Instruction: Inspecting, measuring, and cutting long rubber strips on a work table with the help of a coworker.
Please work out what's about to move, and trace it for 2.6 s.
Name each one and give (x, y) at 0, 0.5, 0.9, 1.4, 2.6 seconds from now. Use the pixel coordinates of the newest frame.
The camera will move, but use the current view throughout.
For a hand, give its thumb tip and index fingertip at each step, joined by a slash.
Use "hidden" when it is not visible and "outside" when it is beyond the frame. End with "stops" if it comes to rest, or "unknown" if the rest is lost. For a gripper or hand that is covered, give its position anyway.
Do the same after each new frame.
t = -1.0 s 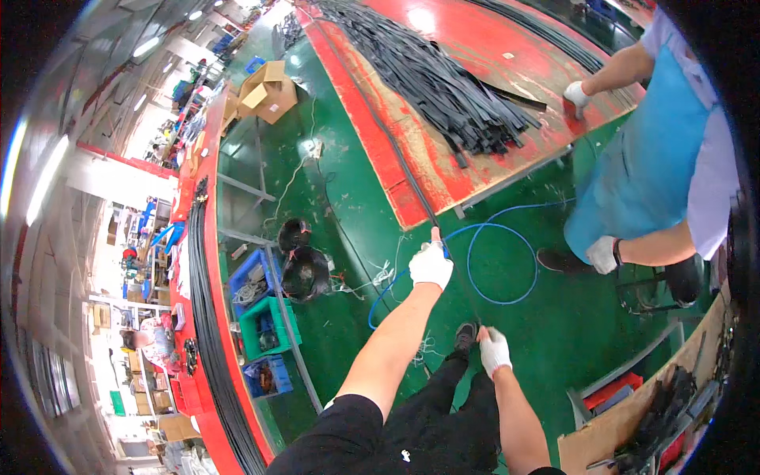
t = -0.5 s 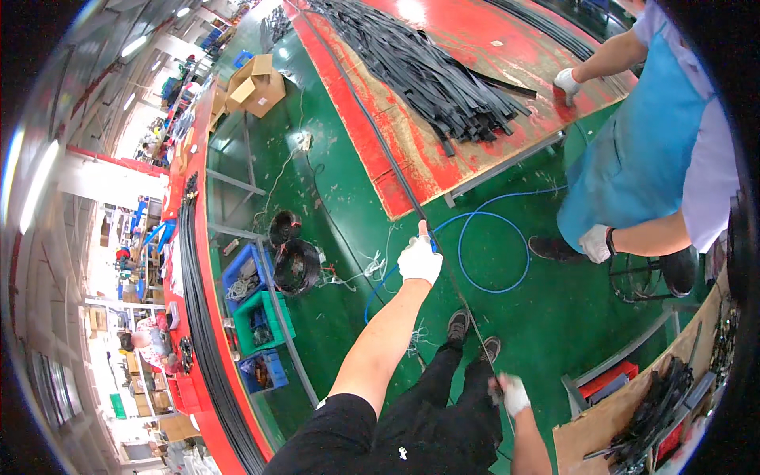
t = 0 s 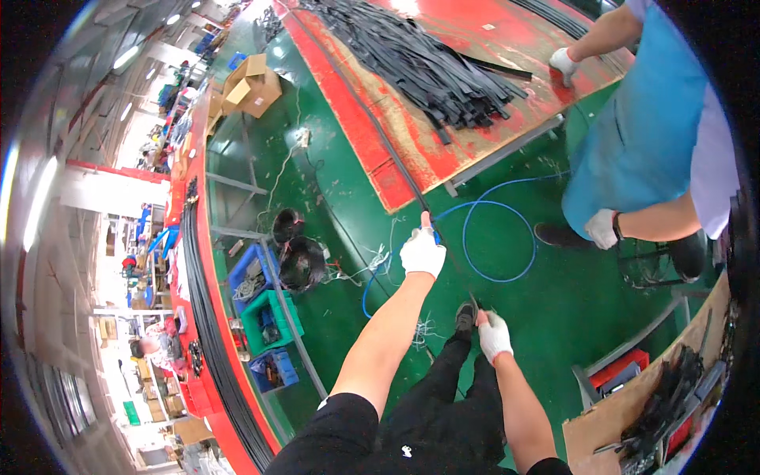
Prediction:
long black rubber sleeve: (368, 114) (367, 108) (359, 107) (371, 123) (391, 129)
thin dark wire rod: (468, 289) (481, 320) (459, 250) (473, 298) (456, 258)
right hand: (480, 312)/(478, 323) (511, 396)/(505, 406) (465, 254)/(462, 264) (490, 334)/(487, 339) (461, 268)/(454, 270)

